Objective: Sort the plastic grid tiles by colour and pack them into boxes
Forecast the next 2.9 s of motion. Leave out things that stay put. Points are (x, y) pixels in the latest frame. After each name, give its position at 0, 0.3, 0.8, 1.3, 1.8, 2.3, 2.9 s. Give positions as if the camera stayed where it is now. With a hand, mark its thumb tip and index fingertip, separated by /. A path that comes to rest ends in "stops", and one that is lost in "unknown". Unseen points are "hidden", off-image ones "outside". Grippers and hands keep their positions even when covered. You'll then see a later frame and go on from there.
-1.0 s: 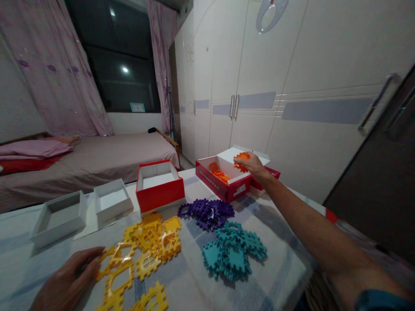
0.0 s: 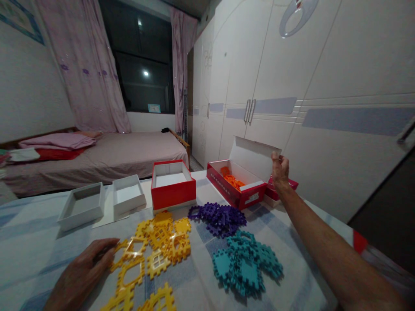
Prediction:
red box with hinged lid: (239, 179) (237, 179) (232, 182) stops
right hand: (274, 153)/(275, 156) (261, 153)/(262, 153) (234, 181)/(235, 176) (230, 190)/(230, 181) (233, 191)/(232, 182) (234, 190)/(234, 182) (216, 188)/(212, 178)

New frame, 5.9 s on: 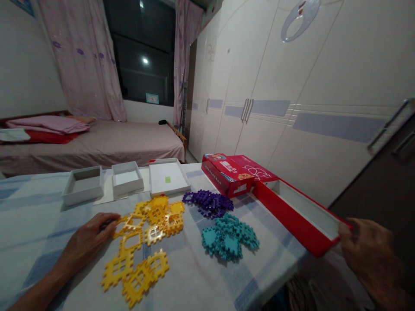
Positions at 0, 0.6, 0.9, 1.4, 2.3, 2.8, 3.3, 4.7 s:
handful of teal grid tiles: (237, 232) (229, 234) (228, 233) (233, 222) (247, 211) (288, 192) (283, 197) hidden
handful of teal grid tiles: hidden hidden hidden hidden (223, 229) (223, 229) (222, 233) (278, 186)
right hand: (331, 223)/(334, 217) (229, 263)/(225, 221) (232, 251)/(224, 225) (237, 229)/(231, 213) (247, 211)/(249, 206) (286, 177)/(294, 173) (222, 258)/(218, 216) (273, 189)/(278, 178)

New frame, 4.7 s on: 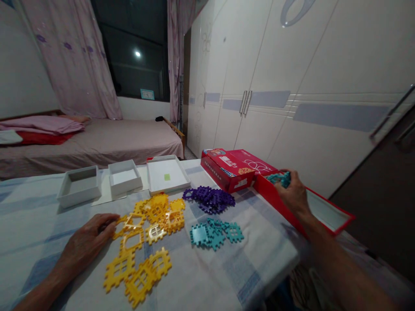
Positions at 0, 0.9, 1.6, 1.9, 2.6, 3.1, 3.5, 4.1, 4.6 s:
handful of teal grid tiles: (215, 233) (217, 234) (212, 235) (208, 231) (199, 237) (271, 179) (284, 190) stops
single teal grid tile: hidden hidden hidden hidden hidden (215, 242) (215, 242) (215, 238) (232, 223)
right hand: (275, 183)/(279, 172) (238, 237)/(241, 230) (226, 234)/(228, 230) (214, 232)/(215, 228) (204, 248)/(200, 241) (267, 182)/(272, 178) (285, 187)/(289, 181) (219, 247)/(213, 230) (251, 210)/(250, 201)

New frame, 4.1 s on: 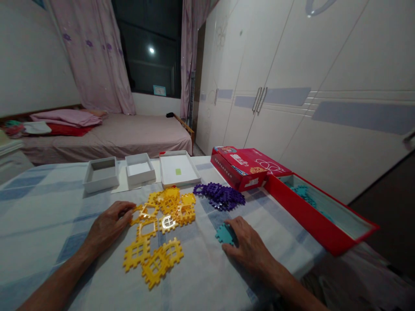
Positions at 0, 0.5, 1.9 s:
single teal grid tile: (225, 234) (242, 221) hidden
right hand: (229, 243)/(224, 226) (265, 210)/(263, 200) (210, 186)/(206, 180)

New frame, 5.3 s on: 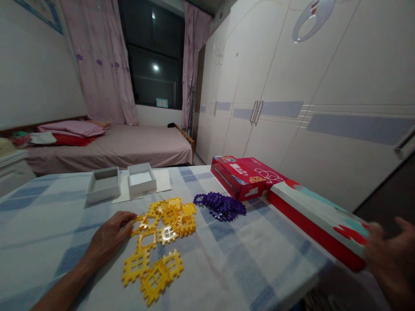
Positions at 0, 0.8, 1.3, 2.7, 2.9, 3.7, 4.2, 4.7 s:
small white box: (141, 179) (137, 178) (163, 177) (282, 221) stops

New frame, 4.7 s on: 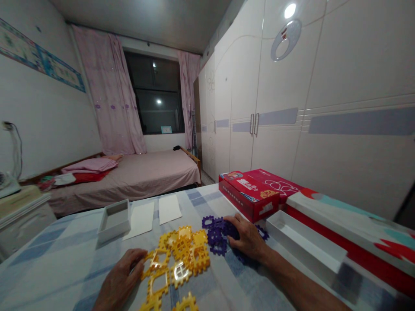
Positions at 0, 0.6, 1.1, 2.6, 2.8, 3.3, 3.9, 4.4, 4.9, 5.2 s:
handful of purple grid tiles: (230, 229) (283, 198) (293, 215) (301, 239) (301, 239) (301, 239) (301, 239) hidden hidden hidden
handful of purple grid tiles: hidden (250, 247) (250, 247) (240, 246) (238, 245) (238, 249) (294, 208) (297, 235) hidden hidden
right hand: (230, 237)/(224, 220) (274, 201)/(277, 187) (288, 217)/(286, 206) (235, 255)/(235, 232) (235, 263)/(234, 234) (239, 258)/(230, 246) (288, 210)/(286, 201) (228, 237)/(224, 213) (216, 249)/(211, 224) (219, 243)/(217, 224)

